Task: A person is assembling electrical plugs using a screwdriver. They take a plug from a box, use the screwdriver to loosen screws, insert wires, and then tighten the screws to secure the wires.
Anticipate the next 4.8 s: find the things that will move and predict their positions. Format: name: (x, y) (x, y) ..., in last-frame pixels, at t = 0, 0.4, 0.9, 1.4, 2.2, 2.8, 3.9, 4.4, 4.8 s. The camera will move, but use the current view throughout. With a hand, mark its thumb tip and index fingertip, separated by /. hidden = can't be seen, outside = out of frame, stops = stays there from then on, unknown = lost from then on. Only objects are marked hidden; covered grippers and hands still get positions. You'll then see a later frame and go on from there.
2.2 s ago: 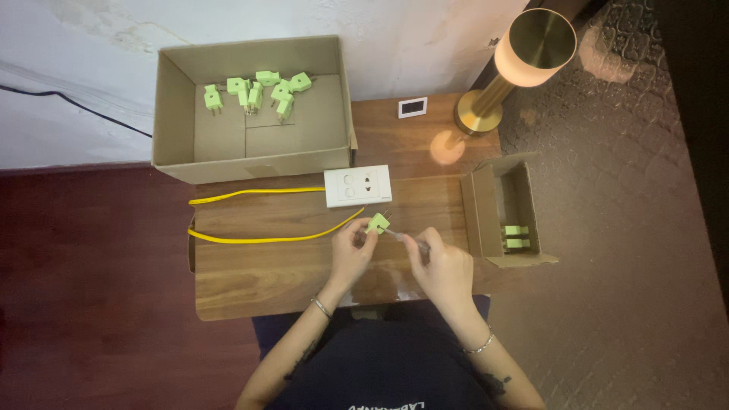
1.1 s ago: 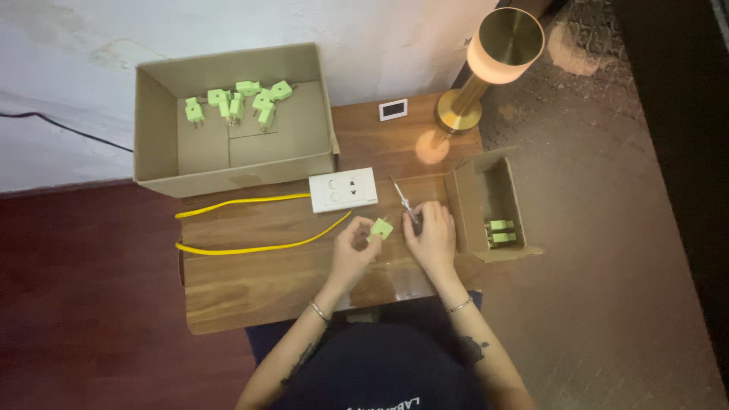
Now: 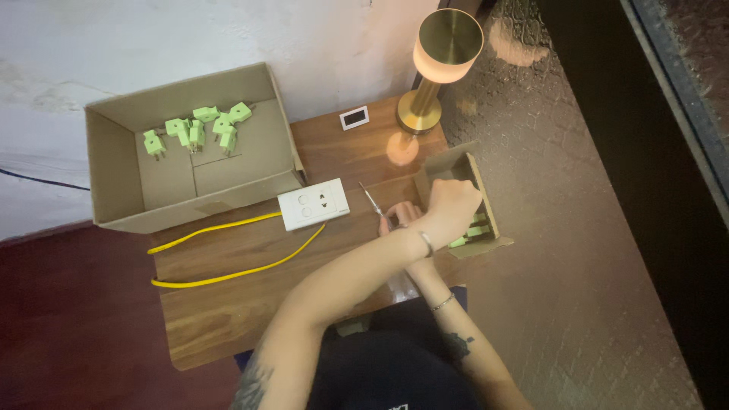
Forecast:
clear tester screwdriver: (377, 208) (377, 209) (377, 210) (376, 211) (377, 209) (379, 210) (379, 211) (375, 226) (364, 226)
light green plug: (228, 138) (228, 138) (228, 138) (242, 150) (272, 175) (342, 239) (349, 238) stops
left hand: (461, 206)/(465, 209) (469, 212)/(465, 209) (427, 182)/(438, 185) (220, 136)/(218, 132) (275, 185)/(263, 168) (347, 246)/(342, 230) (356, 247)/(345, 234) stops
right hand: (383, 221)/(390, 216) (383, 220)/(389, 215) (381, 230)/(394, 230) (384, 223)/(388, 219) (386, 222)/(389, 217) (385, 223)/(387, 215) (384, 224)/(390, 220) (369, 230)/(374, 222) (359, 229)/(359, 220)

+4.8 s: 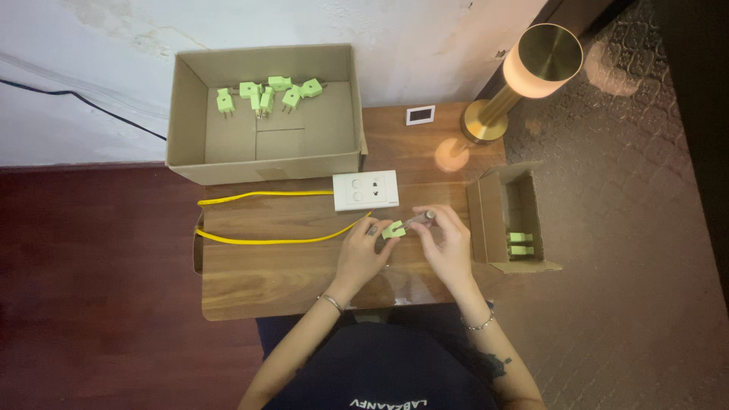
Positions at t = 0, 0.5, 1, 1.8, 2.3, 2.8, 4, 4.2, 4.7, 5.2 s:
clear tester screwdriver: (417, 220) (413, 217) (404, 219) (409, 215) (405, 216) (405, 215) (403, 216) (404, 221) (400, 215) (402, 221)
right hand: (410, 222)/(413, 214) (399, 221)/(408, 211) (394, 226)/(396, 220) (398, 220)/(404, 209) (396, 223)/(400, 212) (396, 229)/(395, 201) (396, 228)/(393, 200) (390, 229)/(397, 214) (398, 226)/(390, 203) (392, 229)/(398, 219)

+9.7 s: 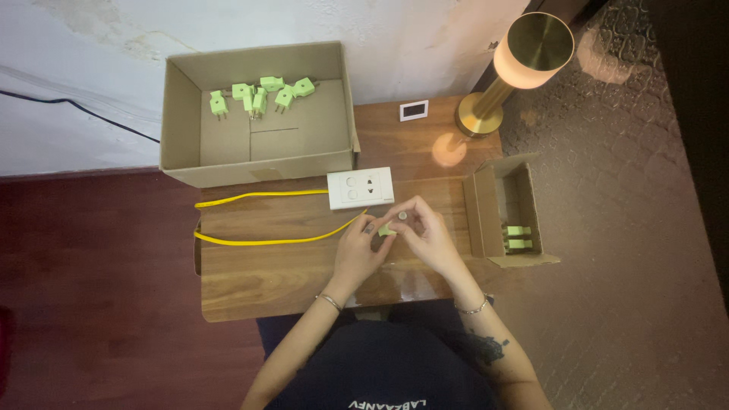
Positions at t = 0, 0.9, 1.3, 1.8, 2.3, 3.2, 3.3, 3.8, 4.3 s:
clear tester screwdriver: (401, 218) (425, 208) (427, 191) stops
left hand: (393, 238)/(389, 223) (393, 238)/(388, 222) (393, 239)/(388, 221) (390, 239)/(388, 222) (386, 252)/(386, 234) stops
right hand: (389, 225)/(393, 214) (416, 210)/(421, 201) (430, 209)/(430, 206) (418, 226)/(413, 220) (414, 225)/(411, 218) (394, 251)/(394, 232) (394, 251)/(395, 233) (396, 250)/(395, 232) (408, 230)/(407, 214)

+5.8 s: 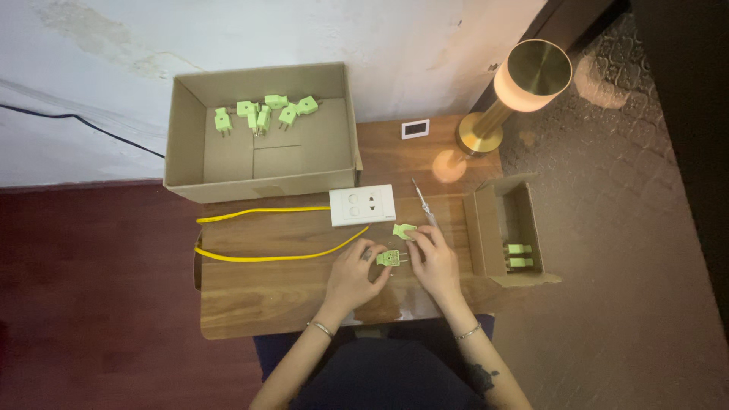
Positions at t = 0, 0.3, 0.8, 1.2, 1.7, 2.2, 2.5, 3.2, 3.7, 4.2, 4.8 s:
left hand: (388, 271)/(385, 253) (387, 270)/(385, 253) (387, 270)/(386, 253) (388, 270)/(385, 253) (388, 271)/(386, 254) (388, 270)/(385, 253) (388, 271)/(385, 253) (386, 269)/(385, 253) (387, 270)/(386, 253) (387, 270)/(386, 252) (365, 246)/(363, 233)
right hand: (410, 245)/(406, 236) (413, 244)/(409, 236) (408, 257)/(405, 255) (408, 256)/(405, 255) (416, 251)/(414, 251) (418, 250)/(418, 248) (409, 260)/(409, 255) (405, 267)/(405, 262) (414, 255)/(411, 251) (401, 265)/(401, 252) (398, 266)/(399, 252)

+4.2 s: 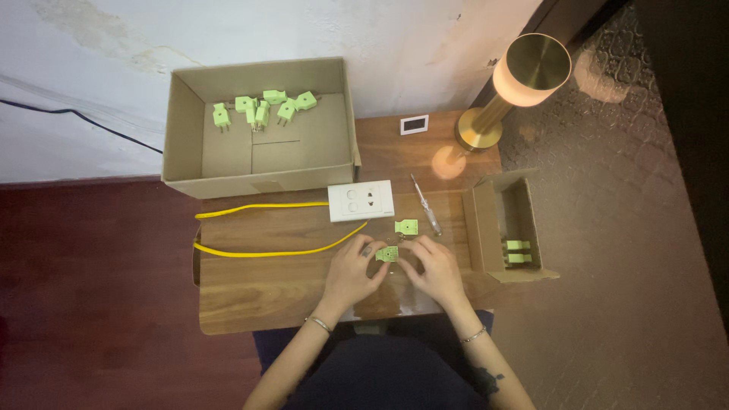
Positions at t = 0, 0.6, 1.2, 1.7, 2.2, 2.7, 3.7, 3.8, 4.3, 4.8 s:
left hand: (386, 266)/(385, 249) (364, 242)/(362, 229) (370, 259)/(379, 258) stops
right hand: (400, 261)/(400, 248) (396, 262)/(398, 248) (397, 262)/(397, 247) (395, 264)/(397, 247) (395, 263)/(397, 248) (396, 263)/(397, 249) (398, 264)/(398, 246) (397, 263)/(397, 246) (414, 247)/(413, 243) (410, 247)/(407, 244)

